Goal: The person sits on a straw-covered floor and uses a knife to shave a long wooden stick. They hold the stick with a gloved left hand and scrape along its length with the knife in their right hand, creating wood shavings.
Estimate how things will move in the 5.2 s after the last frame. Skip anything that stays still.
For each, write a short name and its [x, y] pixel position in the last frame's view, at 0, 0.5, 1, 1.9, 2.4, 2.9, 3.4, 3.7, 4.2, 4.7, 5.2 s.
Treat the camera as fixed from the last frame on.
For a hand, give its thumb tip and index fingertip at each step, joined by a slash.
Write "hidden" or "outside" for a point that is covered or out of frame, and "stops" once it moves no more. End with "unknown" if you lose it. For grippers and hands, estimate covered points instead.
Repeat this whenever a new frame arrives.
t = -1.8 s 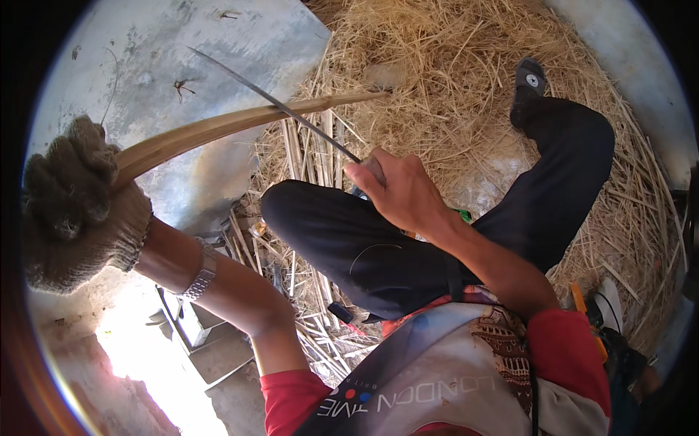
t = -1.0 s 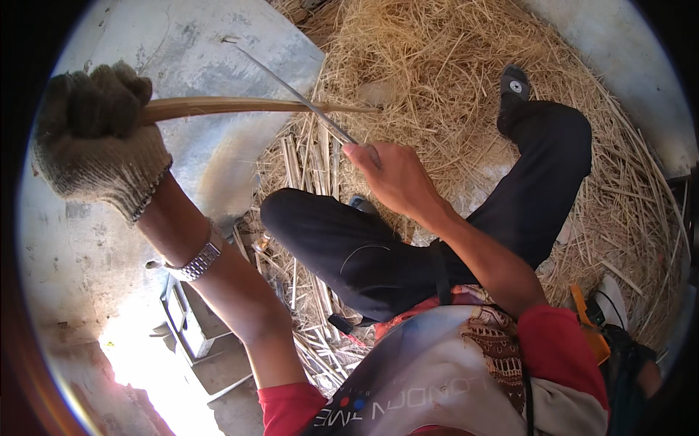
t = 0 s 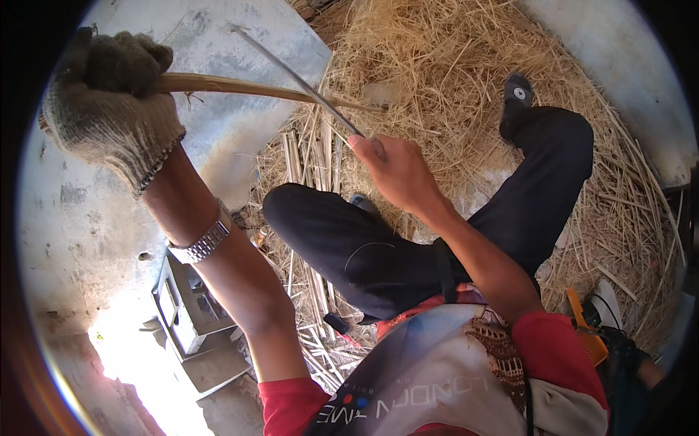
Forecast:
long bamboo stick: [240, 86] [230, 92] [210, 102] [216, 97] [241, 67] [235, 80] [236, 80] [240, 74] [206, 86] [167, 119] [182, 85]
long knife: [325, 105] [334, 121] [316, 117] [314, 99] [382, 125] [383, 135] [371, 137] [356, 126] [351, 133] [349, 133] [357, 127]
left hand: [93, 41]/[89, 100] [79, 67]/[85, 128] [78, 88]/[87, 136] [71, 76]/[87, 94] [105, 24]/[125, 44] [87, 52]/[103, 51] [84, 55]/[104, 51] [88, 47]/[110, 40] [83, 55]/[92, 81] [76, 101]/[86, 125] [98, 40]/[112, 62]
right hand: [357, 142]/[382, 171] [368, 157]/[391, 184] [352, 160]/[373, 182] [345, 142]/[367, 167] [389, 150]/[405, 173] [380, 159]/[399, 182] [373, 167]/[385, 191] [373, 168]/[389, 189] [372, 174]/[389, 197] [364, 180]/[382, 194] [370, 171]/[388, 186]

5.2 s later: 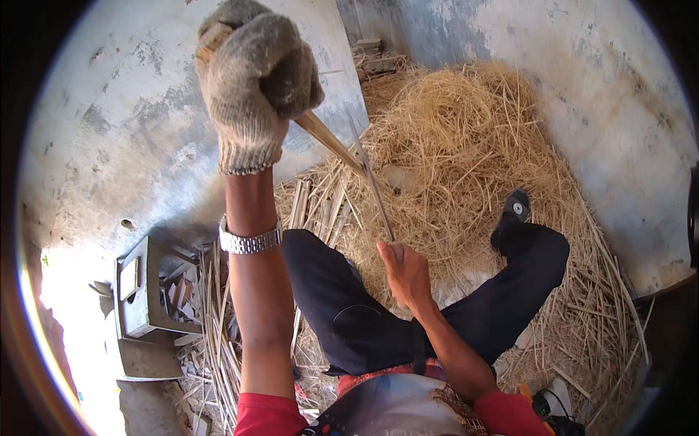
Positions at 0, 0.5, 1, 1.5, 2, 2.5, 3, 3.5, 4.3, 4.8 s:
long bamboo stick: [315, 126] [319, 121] [321, 116] [345, 118] [366, 121] [328, 136] [319, 147] [316, 160] [328, 172] [334, 175]
long knife: [380, 205] [387, 212] [383, 206] [385, 217] [396, 226] [382, 220] [353, 208] [344, 198] [391, 227] [370, 204]
left hand: [264, 24]/[264, 58] [265, 7]/[271, 30] [267, 5]/[264, 17] outside/[288, 0] outside/[300, 37] [227, 23]/[214, 78] [209, 74]/[198, 106] [219, 106]/[205, 125] [200, 143]/[191, 156] [192, 136]/[192, 142]
right hand: [380, 245]/[388, 261] [388, 251]/[392, 268] [387, 247]/[394, 267] [384, 256]/[393, 269] [394, 250]/[391, 269] [380, 246]/[387, 261] [364, 245]/[377, 267] [359, 243]/[370, 261] [386, 233]/[391, 256] [366, 229]/[378, 257]

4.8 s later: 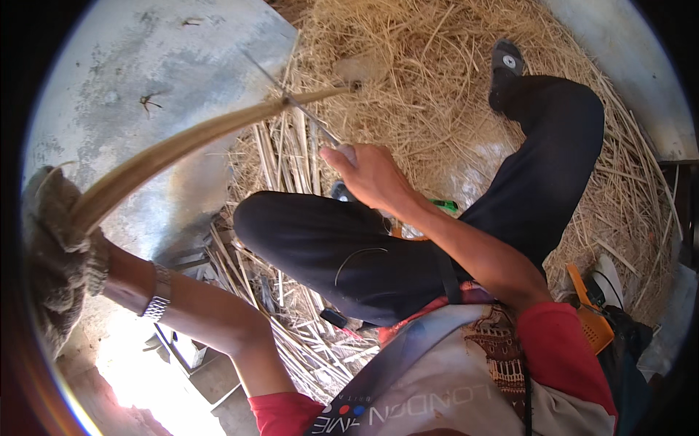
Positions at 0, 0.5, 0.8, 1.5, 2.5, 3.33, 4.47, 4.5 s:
long bamboo stick: [208, 131] [199, 120] [193, 102] [185, 57] [189, 46] [213, 46] [233, 23] [225, 31]
long knife: [317, 122] [372, 132] [382, 118] [370, 105] [377, 99] [366, 107] [392, 102] [390, 105]
right hand: [326, 154]/[357, 182] [373, 145]/[384, 164] [377, 129]/[391, 157] [368, 115]/[374, 131] [371, 106]/[379, 121] [358, 113]/[370, 122] [391, 117]/[397, 126] [389, 119]/[396, 128]

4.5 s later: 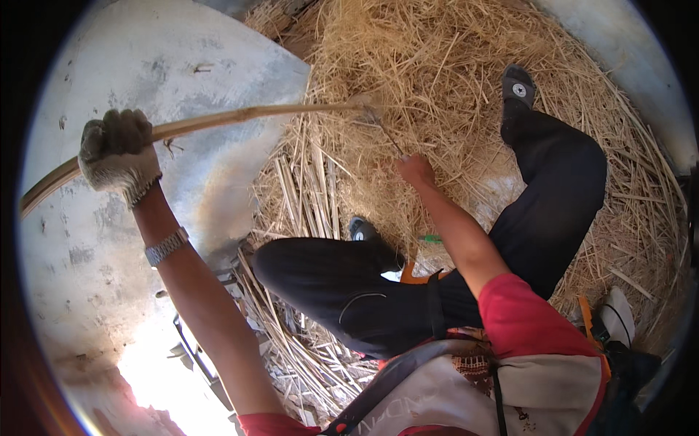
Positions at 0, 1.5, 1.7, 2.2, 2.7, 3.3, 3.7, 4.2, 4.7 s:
long bamboo stick: [213, 119] [210, 116] [208, 111] [211, 119] [213, 104] [213, 110] [212, 113] [210, 113] [192, 135]
long knife: [394, 144] [387, 147] [375, 149] [359, 147] [361, 145] [365, 143] [362, 149] [392, 152] [388, 151]
left hand: [96, 114]/[101, 148] [93, 128]/[99, 144] [97, 109]/[101, 136] [89, 127]/[99, 133] [90, 98]/[100, 99] [89, 102]/[99, 120] [92, 117]/[100, 141] [94, 111]/[104, 134] [95, 130]/[108, 157]
right hand: [394, 158]/[402, 165] [381, 163]/[391, 170] [372, 164]/[383, 172] [358, 160]/[368, 168] [360, 164]/[371, 172] [362, 155]/[368, 162] [353, 162]/[365, 165] [375, 159]/[386, 167] [388, 163]/[399, 165]

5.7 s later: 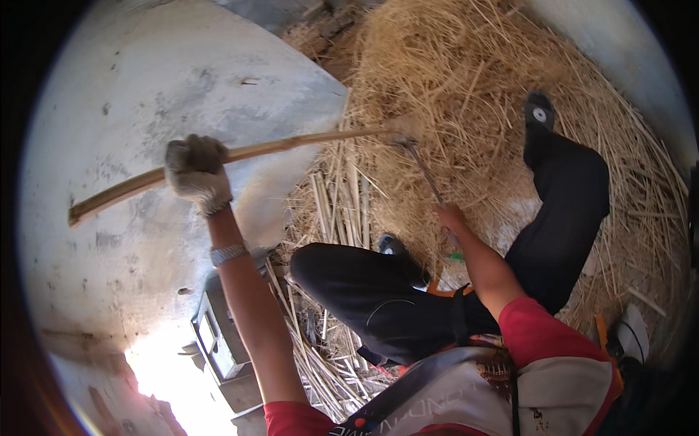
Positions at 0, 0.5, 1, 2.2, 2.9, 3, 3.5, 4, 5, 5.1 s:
long bamboo stick: [246, 152] [228, 170] [202, 159] [301, 156] [263, 222] [263, 199] [206, 122] [218, 122] [234, 116] [238, 111]
long knife: [431, 185] [437, 182] [436, 179] [480, 6] [480, 96] [479, 106] [424, 103] [372, 169] [362, 151] [352, 144]
left hand: [181, 145]/[187, 164] [200, 188]/[207, 181] [203, 150]/[206, 149] [380, 266]/[383, 255] [138, 306]/[153, 289] [122, 282]/[147, 280] [203, 100]/[221, 97] [214, 95]/[233, 104] [215, 86]/[233, 110] [222, 81]/[235, 106]
right hand: [434, 204]/[440, 217] [445, 216]/[449, 216] [447, 212]/[450, 217] [440, 10]/[417, 19] [458, 90]/[458, 96] [460, 103]/[462, 110] [422, 131]/[434, 150] [377, 194]/[395, 202] [377, 181]/[388, 187] [371, 176]/[384, 188]

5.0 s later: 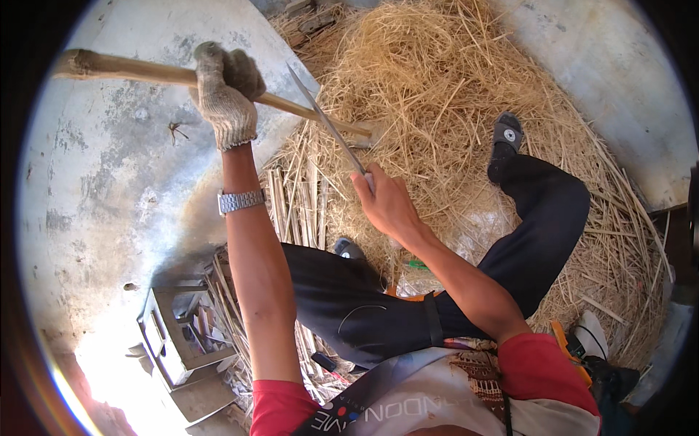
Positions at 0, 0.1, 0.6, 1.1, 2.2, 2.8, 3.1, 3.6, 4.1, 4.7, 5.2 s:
long bamboo stick: [224, 84] [230, 78] [246, 72] [231, 105] [203, 107] [207, 115] [207, 108] [205, 108] [194, 142] [217, 112] [229, 101]
long knife: [344, 147] [336, 137] [351, 154] [340, 154] [312, 146] [348, 156] [313, 150] [321, 138] [297, 151] [305, 139] [320, 143]
left hand: [214, 45]/[224, 77] [223, 41]/[228, 73] [228, 34]/[232, 61] [194, 65]/[203, 95] [197, 71]/[207, 98] [204, 74]/[216, 99] [212, 69]/[218, 95] [207, 69]/[217, 99] [184, 106]/[196, 135] [207, 71]/[213, 104] [216, 60]/[222, 96]
right hand: [357, 179]/[365, 187] [354, 174]/[363, 187] [361, 177]/[366, 187] [354, 182]/[359, 192] [338, 184]/[349, 192] [355, 183]/[365, 188] [328, 199]/[343, 194] [324, 169]/[335, 187] [302, 175]/[320, 190] [319, 166]/[335, 188] [330, 168]/[344, 193]

